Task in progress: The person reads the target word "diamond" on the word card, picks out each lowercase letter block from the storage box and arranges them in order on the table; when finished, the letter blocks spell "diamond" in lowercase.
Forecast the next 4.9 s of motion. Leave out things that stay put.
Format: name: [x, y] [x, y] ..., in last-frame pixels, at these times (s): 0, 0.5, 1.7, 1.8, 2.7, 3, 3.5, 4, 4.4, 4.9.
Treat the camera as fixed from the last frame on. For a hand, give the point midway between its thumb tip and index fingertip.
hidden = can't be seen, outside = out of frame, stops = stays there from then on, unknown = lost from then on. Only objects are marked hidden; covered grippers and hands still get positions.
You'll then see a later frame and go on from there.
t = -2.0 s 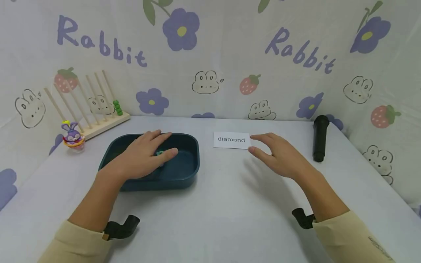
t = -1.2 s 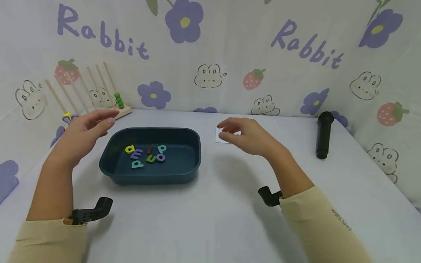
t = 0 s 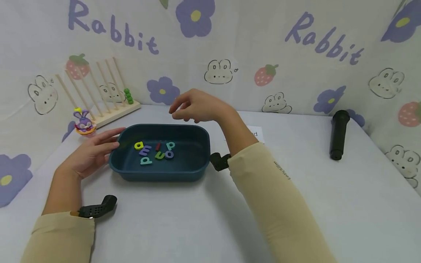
teal letter d block: [170, 146] [170, 146] [170, 146] [170, 150] [166, 151] [163, 146] [166, 137] [173, 121] [187, 121] [207, 125]
right hand: [179, 117] [169, 124] [175, 149] [176, 151] [176, 152] [172, 147] [174, 136] [177, 120] [191, 120] [211, 127]

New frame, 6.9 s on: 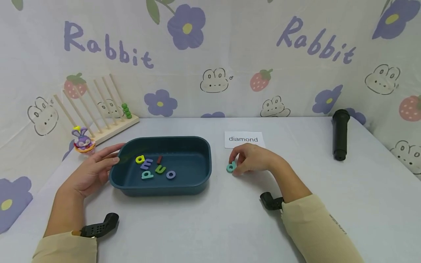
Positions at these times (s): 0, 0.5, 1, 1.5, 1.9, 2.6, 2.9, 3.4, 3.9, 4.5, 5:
right hand: [234, 166] [234, 166] [231, 162] [222, 147] [208, 140] [179, 136] [172, 136] [165, 142] [161, 148] [159, 153] [162, 157]

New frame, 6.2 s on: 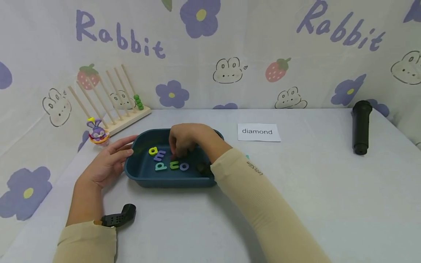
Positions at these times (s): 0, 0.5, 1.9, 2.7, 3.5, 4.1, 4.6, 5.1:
dark red letter i block: [174, 156] [167, 144] [213, 139] [243, 149] [256, 154] [256, 160] stops
right hand: [185, 153] [177, 142] [216, 134] [246, 144] [254, 149] [256, 157] stops

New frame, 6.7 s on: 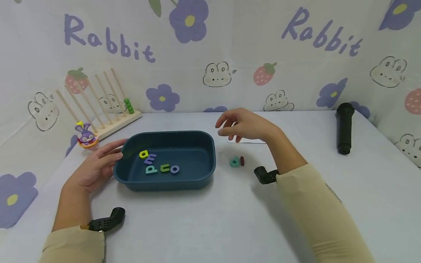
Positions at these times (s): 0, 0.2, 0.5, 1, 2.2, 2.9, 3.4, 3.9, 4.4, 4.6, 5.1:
right hand: [221, 132] [209, 128] [192, 127] [165, 128] [153, 152] [154, 154] [155, 157] [156, 157] [156, 157] [155, 156] [155, 146]

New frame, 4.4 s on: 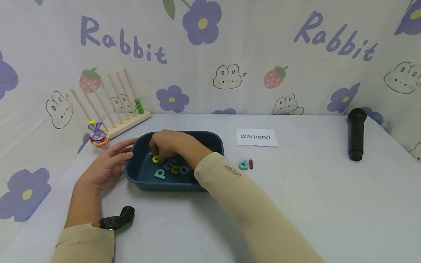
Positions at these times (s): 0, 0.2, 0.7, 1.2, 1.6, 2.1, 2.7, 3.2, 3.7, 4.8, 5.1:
yellow letter a block: [156, 159] [154, 157] [155, 148] [157, 136] [163, 135] [179, 131] [205, 131] [226, 132] [248, 138] [259, 157] [259, 159]
right hand: [165, 157] [165, 156] [165, 147] [166, 138] [172, 135] [187, 133] [210, 133] [229, 134] [250, 139] [260, 156] [260, 159]

